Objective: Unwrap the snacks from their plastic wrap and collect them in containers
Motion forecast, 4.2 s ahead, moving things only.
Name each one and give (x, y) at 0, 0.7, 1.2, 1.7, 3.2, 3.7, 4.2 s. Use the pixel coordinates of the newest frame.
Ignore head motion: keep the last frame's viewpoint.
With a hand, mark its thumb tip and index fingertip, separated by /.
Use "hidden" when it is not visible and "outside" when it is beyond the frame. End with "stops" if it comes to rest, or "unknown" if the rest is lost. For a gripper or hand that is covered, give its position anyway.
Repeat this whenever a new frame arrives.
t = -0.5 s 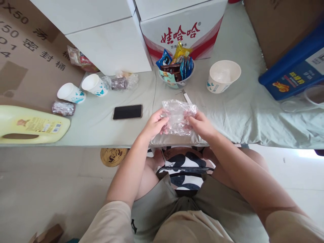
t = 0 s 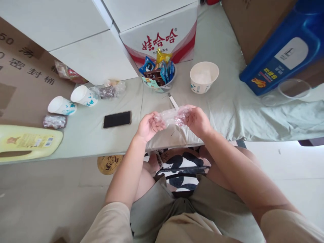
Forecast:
clear plastic wrap: (174, 117) (186, 98) (198, 60) hidden hidden hidden hidden
clear tub of snack packets: (158, 74) (158, 74) (158, 74) (158, 74) (160, 58) hidden hidden
left hand: (157, 115)/(157, 118) (188, 110)/(180, 103) (193, 71)/(196, 67) (203, 71)/(205, 68) (162, 79)/(152, 82) unknown
right hand: (185, 107)/(180, 113) (190, 109)/(189, 108) (194, 96)/(191, 97) (198, 98)/(193, 102) (177, 94)/(174, 93) (214, 77)/(205, 81) (217, 67)/(208, 75)

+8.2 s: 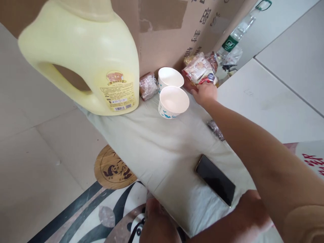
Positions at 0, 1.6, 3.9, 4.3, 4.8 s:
pink translucent plastic bowl: (196, 80) hidden (307, 200) stops
bunch of plastic-wrapped snacks: (200, 68) (218, 111) stops
light blue snack packet: hidden (215, 142) (272, 232) outside outside

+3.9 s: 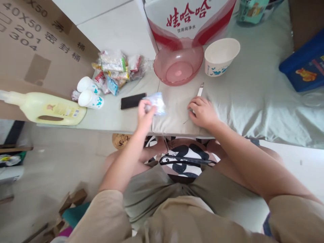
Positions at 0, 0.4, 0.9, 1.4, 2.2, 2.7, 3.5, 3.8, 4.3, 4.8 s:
light blue snack packet: (156, 104) (180, 113) (182, 112) (178, 110) (181, 102) (182, 102) (180, 108) (180, 112) (176, 112) (175, 114)
clear plastic wrap: (159, 105) (184, 114) (186, 113) (182, 112) (185, 104) (186, 105) (171, 106) (170, 107) (170, 112) (171, 113)
white utility knife: (200, 91) (200, 91) (200, 91) (200, 91) (207, 103) (198, 115) (211, 107) stops
left hand: (154, 104)/(148, 106) (180, 120)/(178, 115) (181, 118)/(180, 113) (176, 111)/(177, 111) (182, 110)/(176, 99) (183, 109)/(177, 99) (165, 102)/(164, 106) (165, 103)/(164, 105) (152, 110)/(151, 106) (162, 111)/(162, 113)
right hand: (191, 111)/(187, 109) (202, 114)/(200, 110) (203, 114)/(201, 111) (206, 113)/(201, 112) (210, 109)/(206, 105) (201, 119)/(197, 115) (186, 118)/(183, 104) (183, 116)/(183, 108) (200, 111)/(202, 100) (186, 116)/(184, 117)

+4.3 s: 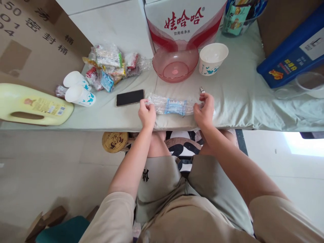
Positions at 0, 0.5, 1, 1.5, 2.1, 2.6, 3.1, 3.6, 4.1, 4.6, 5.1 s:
white paper bowl with teal print: (213, 59) (213, 59) (213, 59) (213, 59) (213, 59) (213, 59) (213, 59) (213, 59) (212, 58) (209, 74) (209, 74)
pink translucent plastic bowl: (175, 62) (175, 62) (175, 62) (175, 62) (175, 62) (175, 62) (175, 62) (170, 75) stops
light blue snack packet: (175, 107) (174, 108) (176, 111) (171, 112) (178, 66) (173, 90) stops
clear plastic wrap: (170, 106) (170, 107) (172, 117) (177, 114) stops
left hand: (151, 106)/(150, 102) (161, 106)/(162, 107) (165, 125)/(164, 128) (167, 119)/(168, 104) (167, 117)/(167, 106) (166, 115)/(167, 106) (168, 86)/(169, 75) (174, 96)/(173, 93) (210, 69)/(210, 68) (177, 133)/(179, 116) (162, 123)/(167, 122)
right hand: (198, 105)/(199, 95) (185, 110)/(183, 111) (183, 124)/(180, 120) (179, 116)/(173, 106) (182, 73)/(182, 59) (189, 117)/(185, 113) (189, 113)/(186, 112) (189, 111)/(188, 113) (189, 111)/(188, 112) (194, 110)/(191, 106) (198, 129)/(194, 131)

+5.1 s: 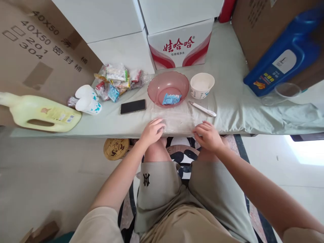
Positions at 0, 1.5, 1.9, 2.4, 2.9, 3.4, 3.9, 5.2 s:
clear plastic wrap: (178, 126) (178, 121) (177, 121) (175, 124) (177, 127) (176, 132) (175, 142) (178, 148)
left hand: (162, 129)/(166, 128) (158, 122)/(156, 126) (156, 120)/(155, 124) (154, 123)/(153, 117) (166, 126)/(170, 121) (165, 133)/(166, 130) unknown
right hand: (194, 133)/(192, 135) (204, 116)/(207, 112) (204, 120)/(205, 110) (198, 129)/(193, 128) (185, 130)/(182, 116) (179, 136)/(182, 140) (182, 153)/(177, 143) (183, 151)/(186, 153)

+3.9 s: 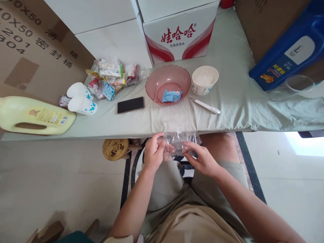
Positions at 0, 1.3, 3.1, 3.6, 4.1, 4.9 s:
clear plastic wrap: (178, 143) (181, 148) (200, 133) hidden hidden hidden
right hand: (186, 154)/(180, 144) (187, 152)/(190, 154) (204, 130)/(208, 134) (201, 79)/(204, 79) unknown

